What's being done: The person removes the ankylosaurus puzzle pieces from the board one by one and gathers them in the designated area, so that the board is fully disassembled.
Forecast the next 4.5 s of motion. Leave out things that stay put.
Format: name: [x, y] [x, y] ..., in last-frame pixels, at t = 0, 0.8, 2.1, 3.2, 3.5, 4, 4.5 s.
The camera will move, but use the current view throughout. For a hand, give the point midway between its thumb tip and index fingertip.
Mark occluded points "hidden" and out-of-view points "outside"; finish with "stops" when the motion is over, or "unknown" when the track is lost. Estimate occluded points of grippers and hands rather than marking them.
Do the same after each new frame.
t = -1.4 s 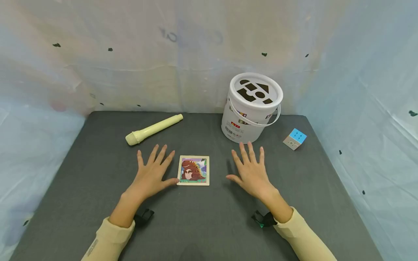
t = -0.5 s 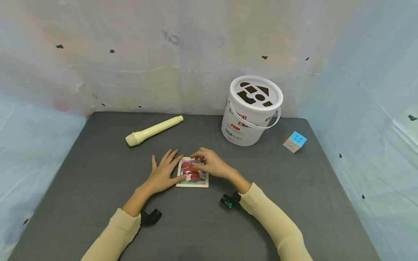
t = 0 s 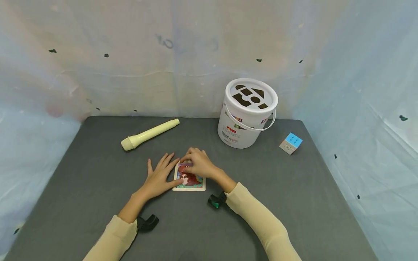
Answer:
pink and brown corner puzzle piece: [182, 167] [182, 167] [183, 166] [184, 165] [184, 164] [208, 159] [213, 164]
right hand: [177, 167] [177, 168] [176, 169] [177, 165] [178, 163] [203, 156] [209, 162]

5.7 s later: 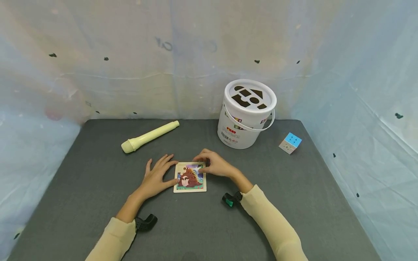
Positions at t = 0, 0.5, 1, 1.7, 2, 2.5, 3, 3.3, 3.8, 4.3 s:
purple and brown edge puzzle piece: [191, 168] [191, 168] [191, 168] [191, 168] [191, 168] [190, 167] [190, 167] [191, 167] [196, 164] [224, 163]
right hand: [192, 167] [183, 169] [183, 172] [183, 172] [183, 171] [182, 170] [183, 170] [184, 168] [190, 163] [218, 162]

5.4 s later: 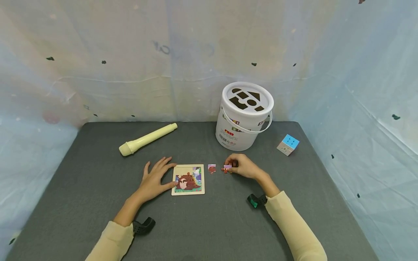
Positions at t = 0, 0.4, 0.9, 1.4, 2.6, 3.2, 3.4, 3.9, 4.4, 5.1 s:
white and purple corner puzzle piece: [197, 171] [197, 171] [197, 171] [197, 171] [197, 171] [197, 172] [197, 172] [197, 171] [197, 170] [211, 166]
right hand: [224, 169] [224, 169] [223, 168] [223, 169] [191, 175] [191, 175] [191, 175] [191, 173] [190, 171] [207, 165]

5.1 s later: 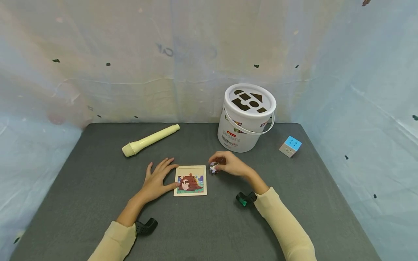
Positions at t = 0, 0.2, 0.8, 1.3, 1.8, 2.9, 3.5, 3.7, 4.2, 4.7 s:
white and purple corner puzzle piece: [214, 167] [228, 167] [241, 170] stops
right hand: [209, 166] [224, 165] [236, 168] [237, 169] [236, 169] [193, 173] [178, 177] [177, 178] stops

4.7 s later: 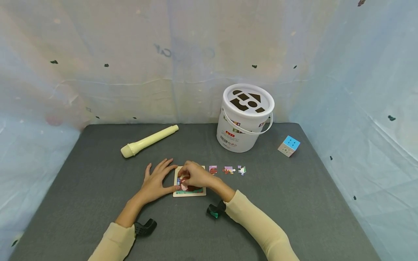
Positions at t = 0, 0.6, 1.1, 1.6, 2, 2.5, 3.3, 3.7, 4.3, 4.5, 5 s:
blue and brown edge puzzle piece: [181, 181] [182, 181] [182, 180] [181, 179] [185, 174] [209, 174] [215, 184] stops
right hand: [177, 181] [177, 181] [176, 179] [177, 178] [182, 172] [205, 171] [211, 184] stops

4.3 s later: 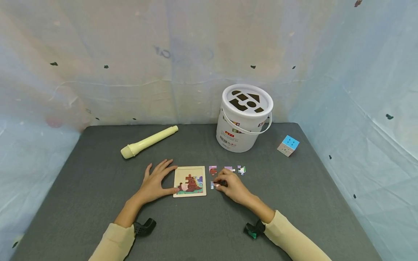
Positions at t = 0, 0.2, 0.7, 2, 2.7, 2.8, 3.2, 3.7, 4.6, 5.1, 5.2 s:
brown center puzzle piece: [190, 181] [190, 181] [190, 181] [190, 181] [191, 180] [191, 180] [191, 180] [191, 179] [198, 177] [217, 177] [221, 177]
right hand: [211, 186] [211, 184] [210, 183] [186, 181] [187, 181] [187, 181] [187, 182] [188, 178] [193, 177] [213, 173] [218, 174]

